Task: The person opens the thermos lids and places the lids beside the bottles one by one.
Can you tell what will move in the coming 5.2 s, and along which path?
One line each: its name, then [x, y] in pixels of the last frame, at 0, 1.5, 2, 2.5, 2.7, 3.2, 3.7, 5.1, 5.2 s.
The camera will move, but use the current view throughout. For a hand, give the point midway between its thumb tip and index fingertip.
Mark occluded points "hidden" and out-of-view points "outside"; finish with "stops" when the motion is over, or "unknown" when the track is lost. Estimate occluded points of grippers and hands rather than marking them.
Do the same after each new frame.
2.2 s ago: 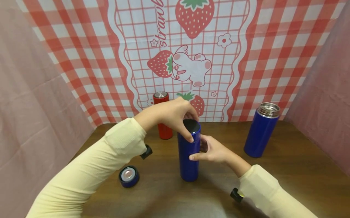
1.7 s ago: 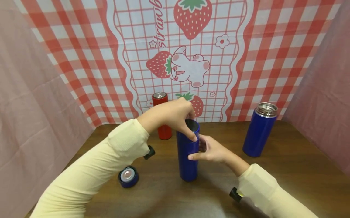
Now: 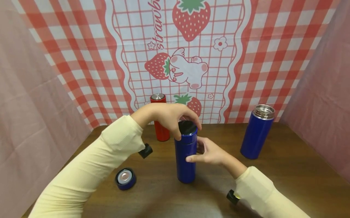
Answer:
left hand: [194, 134] [195, 131] [196, 128] [194, 129] [195, 129] [198, 130] [192, 131] [192, 126] [192, 126]

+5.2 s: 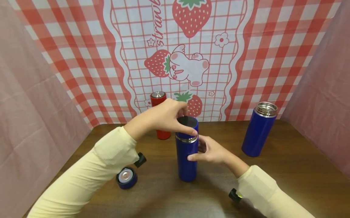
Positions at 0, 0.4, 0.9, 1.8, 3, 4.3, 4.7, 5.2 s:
blue thermos bottle: [187, 159] [187, 159] [187, 159] [188, 159] [205, 150] [239, 140] stops
blue thermos lid: [187, 127] [188, 128] [189, 128] [188, 126] [146, 148] [124, 158] stops
left hand: [193, 125] [193, 126] [194, 127] [192, 126] [153, 148] [130, 158] [131, 159] [133, 149]
right hand: [189, 147] [189, 148] [190, 147] [189, 148] [206, 143] [242, 131] stops

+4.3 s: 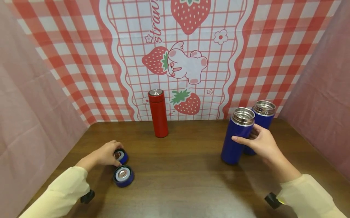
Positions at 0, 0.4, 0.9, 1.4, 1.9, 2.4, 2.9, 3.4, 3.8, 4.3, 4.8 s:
red thermos with steel-topped lid: [159, 114] [159, 114] [159, 114] [159, 114] [159, 114] [158, 115] [159, 115] [159, 114] [162, 118] [167, 132] [173, 146]
left hand: [127, 157] [128, 157] [130, 148] [143, 117] [155, 95] [160, 92] [163, 93] [162, 94] [168, 101] [176, 112] [182, 124]

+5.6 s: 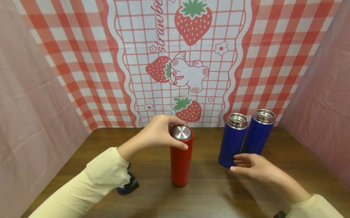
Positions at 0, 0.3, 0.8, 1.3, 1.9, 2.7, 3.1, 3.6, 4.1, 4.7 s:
right hand: [235, 162] [223, 168] [205, 156] [189, 151] [186, 153] stops

